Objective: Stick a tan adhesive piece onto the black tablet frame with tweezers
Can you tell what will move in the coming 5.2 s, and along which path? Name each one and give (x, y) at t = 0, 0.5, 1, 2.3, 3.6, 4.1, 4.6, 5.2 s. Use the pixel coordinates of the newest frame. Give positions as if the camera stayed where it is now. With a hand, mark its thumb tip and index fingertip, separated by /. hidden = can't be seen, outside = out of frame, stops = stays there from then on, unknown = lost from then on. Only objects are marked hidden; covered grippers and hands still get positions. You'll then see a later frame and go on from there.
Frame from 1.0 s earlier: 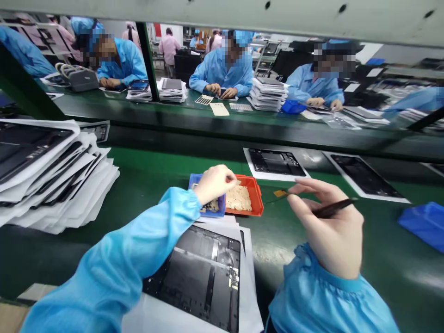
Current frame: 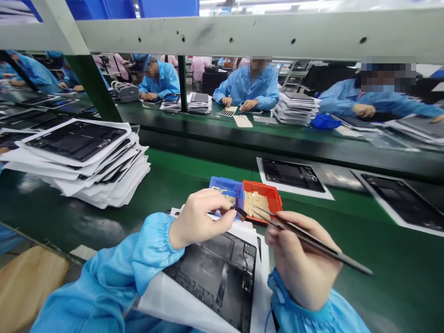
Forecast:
black tweezers: (312, 241) (309, 240) (315, 253) hidden (323, 255) (308, 244) (278, 227) (216, 214)
small black adhesive strip with tan backing: (239, 211) (244, 213) (246, 215) (247, 222) (248, 224) (246, 228) (251, 222) (192, 214)
left hand: (231, 208)/(225, 217) (239, 212)/(235, 220) (241, 215)/(237, 224) (243, 223)/(240, 232) (243, 224)/(240, 232) (249, 229)/(243, 237) (196, 211)/(199, 205) (183, 218)/(184, 219)
right hand: (288, 230)/(279, 217) (277, 226)/(274, 215) (284, 234)/(276, 221) unknown

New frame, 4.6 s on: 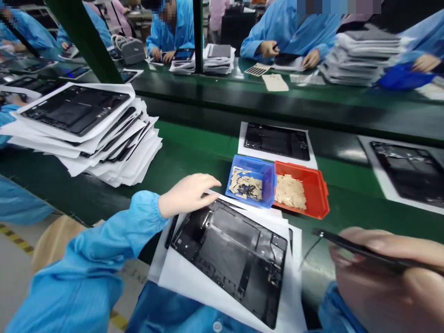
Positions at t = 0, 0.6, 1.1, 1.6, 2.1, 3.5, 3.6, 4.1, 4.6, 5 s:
black tweezers: (382, 260) (244, 206) (232, 210) stops
small black adhesive strip with tan backing: (316, 237) (214, 204) (207, 210) stops
left hand: (218, 199)/(221, 192) (202, 203)/(202, 204) (195, 203)/(195, 206) stops
right hand: (393, 250)/(359, 247) (232, 199)/(229, 202) (215, 204)/(217, 210) (214, 205)/(216, 210) (213, 205)/(215, 210) (214, 206)/(216, 214) (215, 207)/(217, 214) stops

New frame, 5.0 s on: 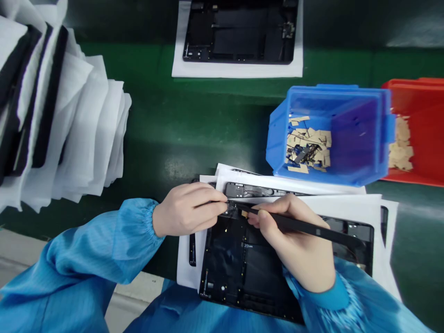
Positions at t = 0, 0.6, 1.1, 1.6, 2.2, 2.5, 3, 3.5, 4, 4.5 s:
black tweezers: (300, 226) (300, 227) (299, 229) (313, 228) (354, 263) (245, 250) (266, 242) (291, 232) (285, 237) hidden
left hand: (219, 206)/(225, 206) (220, 205)/(228, 207) (220, 209)/(233, 203) (223, 210)/(232, 204) (217, 205)/(237, 199) (216, 225)/(226, 204) (222, 234)/(234, 209) (219, 228)/(234, 213) (216, 223)/(234, 213) (204, 230)/(226, 216)
right hand: (256, 208)/(260, 217) (254, 209)/(260, 216) (255, 211)/(259, 216) (265, 210)/(269, 217) (299, 232)/(286, 231) (243, 229)/(246, 233) (239, 238)/(234, 240) (257, 212)/(246, 208) (250, 219)/(243, 210) unknown

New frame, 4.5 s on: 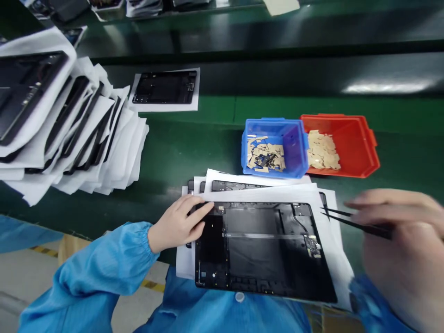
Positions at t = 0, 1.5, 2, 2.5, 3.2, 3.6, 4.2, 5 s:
black tweezers: (361, 223) hidden hidden hidden outside outside outside (409, 168)
black tablet frame on white foam sheet: (262, 249) (371, 141) (272, 74) (260, 79) stops
small black adhesive strip with tan backing: hidden hidden hidden hidden hidden hidden (281, 133) (347, 160)
left hand: (199, 216)/(214, 204) (268, 95)/(255, 100) (268, 43)/(265, 47) (277, 143)/(274, 145) (272, 157)/(268, 155) (279, 161)/(278, 158) (284, 136)/(283, 138) (350, 170)/(338, 167)

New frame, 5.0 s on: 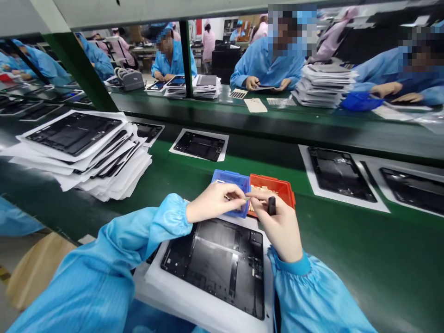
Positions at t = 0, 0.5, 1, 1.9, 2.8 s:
black tweezers: (271, 205) (282, 208) (287, 194) (290, 205) (402, 237)
small black adhesive strip with tan backing: (247, 197) (257, 198) (257, 202) (267, 200) (285, 208)
left hand: (246, 202)/(245, 201) (253, 200)/(254, 202) (253, 197)/(246, 205) (261, 193)/(262, 197) (277, 202)/(272, 212)
right hand: (252, 198)/(248, 197) (260, 196)/(254, 197) (279, 195)/(274, 196) (279, 204)/(276, 204) (362, 214)/(328, 203)

